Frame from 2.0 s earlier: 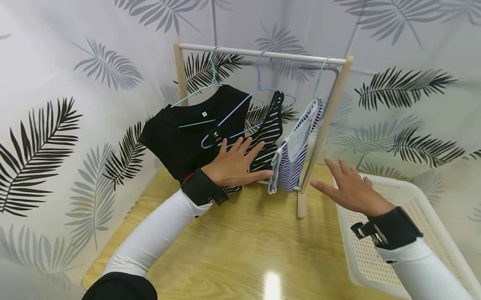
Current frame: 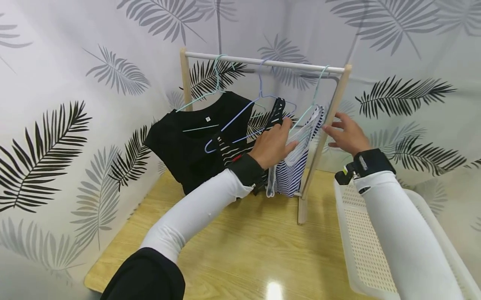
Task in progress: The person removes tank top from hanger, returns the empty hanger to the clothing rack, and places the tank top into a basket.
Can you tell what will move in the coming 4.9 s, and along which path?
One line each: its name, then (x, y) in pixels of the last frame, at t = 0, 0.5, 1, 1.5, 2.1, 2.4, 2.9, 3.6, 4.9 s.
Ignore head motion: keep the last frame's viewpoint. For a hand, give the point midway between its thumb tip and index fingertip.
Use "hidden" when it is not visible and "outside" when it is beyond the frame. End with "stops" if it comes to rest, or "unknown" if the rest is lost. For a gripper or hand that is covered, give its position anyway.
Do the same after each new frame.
blue and white striped tank top: (293, 164) (294, 162) (290, 159) (285, 155) (283, 157) (278, 159) (271, 162) (259, 184) (261, 214)
mint green wire hanger: (308, 118) (309, 116) (304, 115) (298, 109) (294, 105) (291, 108) (279, 107) (266, 119) (279, 165)
left hand: (291, 136) (291, 134) (282, 126) (275, 123) (265, 122) (256, 120) (239, 122) (210, 124) (234, 163)
right hand: (322, 122) (324, 122) (324, 123) (325, 123) (324, 123) (325, 123) (326, 123) (327, 124) (325, 174)

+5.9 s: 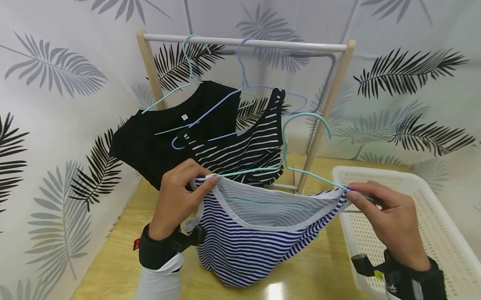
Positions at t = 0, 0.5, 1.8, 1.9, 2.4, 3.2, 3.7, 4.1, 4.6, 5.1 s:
mint green wire hanger: (283, 180) (290, 184) (291, 191) (292, 190) (292, 191) (287, 189) (285, 189) (282, 188) (274, 184) (262, 176)
left hand: (218, 177) (224, 181) (228, 183) (227, 184) (225, 185) (223, 185) (219, 187) (215, 184) (205, 183) (198, 182)
right hand: (340, 188) (349, 190) (350, 195) (352, 197) (361, 200) (361, 197) (365, 197) (365, 196) (367, 198) (363, 197)

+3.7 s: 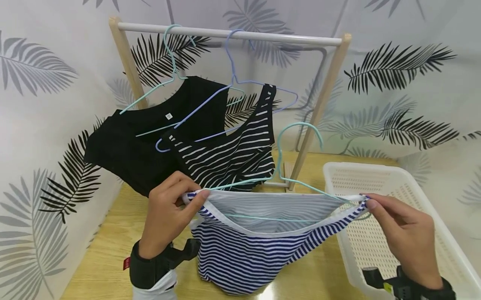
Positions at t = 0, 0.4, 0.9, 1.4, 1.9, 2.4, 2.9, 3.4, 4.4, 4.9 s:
blue and white striped tank top: (259, 242) (256, 241) (252, 238) (249, 234) (245, 236) (236, 240) (233, 241) (234, 243) (236, 244) (237, 245)
mint green wire hanger: (279, 191) (276, 191) (267, 186) (255, 180) (268, 172) (276, 176) (279, 178) (282, 180) (287, 194) (288, 194)
left hand: (209, 192) (204, 190) (194, 189) (186, 189) (198, 186) (204, 187) (204, 187) (208, 188) (214, 191) (217, 192)
right hand: (359, 196) (358, 195) (360, 197) (356, 196) (335, 205) (309, 221) (289, 229) (316, 218) (340, 201) (340, 204)

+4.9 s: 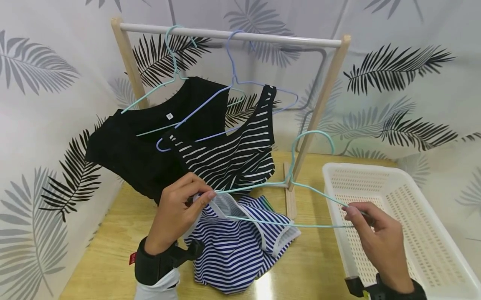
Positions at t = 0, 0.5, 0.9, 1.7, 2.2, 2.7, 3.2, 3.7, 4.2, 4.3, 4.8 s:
mint green wire hanger: (288, 194) (289, 198) (296, 196) (314, 195) (338, 201) (369, 195) (372, 198) (372, 200) (370, 199) (367, 201) (318, 209)
left hand: (217, 191) (217, 190) (217, 190) (216, 190) (216, 191) (215, 192) (226, 193) (246, 206) (253, 213) (252, 212) (235, 204)
right hand: (339, 204) (342, 215) (353, 212) (373, 216) (393, 223) (415, 228) (417, 231) (416, 232) (410, 231) (410, 231) (382, 230)

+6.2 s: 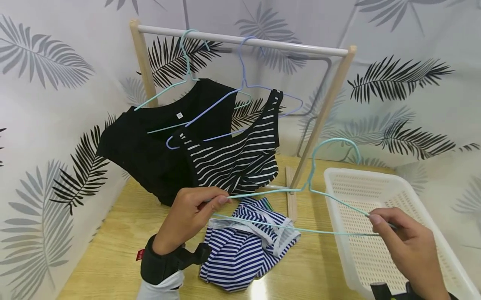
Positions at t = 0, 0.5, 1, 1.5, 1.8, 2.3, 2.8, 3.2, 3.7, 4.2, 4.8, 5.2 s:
mint green wire hanger: (304, 202) (273, 170) (240, 136) (252, 120) (273, 108) (290, 96) (296, 103) (300, 108) stops
left hand: (229, 195) (203, 184) (179, 167) (194, 148) (216, 130) (242, 117) (249, 120) (252, 126) (249, 132) (241, 133) (235, 136) (249, 145)
right hand: (361, 211) (352, 172) (313, 133) (310, 131) stops

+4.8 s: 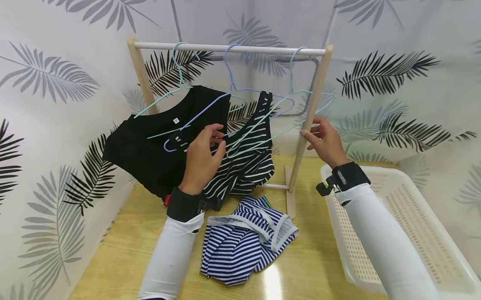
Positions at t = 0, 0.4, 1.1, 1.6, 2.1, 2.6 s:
left hand: (227, 137) (238, 143) (268, 181) (272, 202) (271, 221) (260, 233)
right hand: (301, 130) (300, 129) (302, 130) (301, 129) (309, 142) (336, 167)

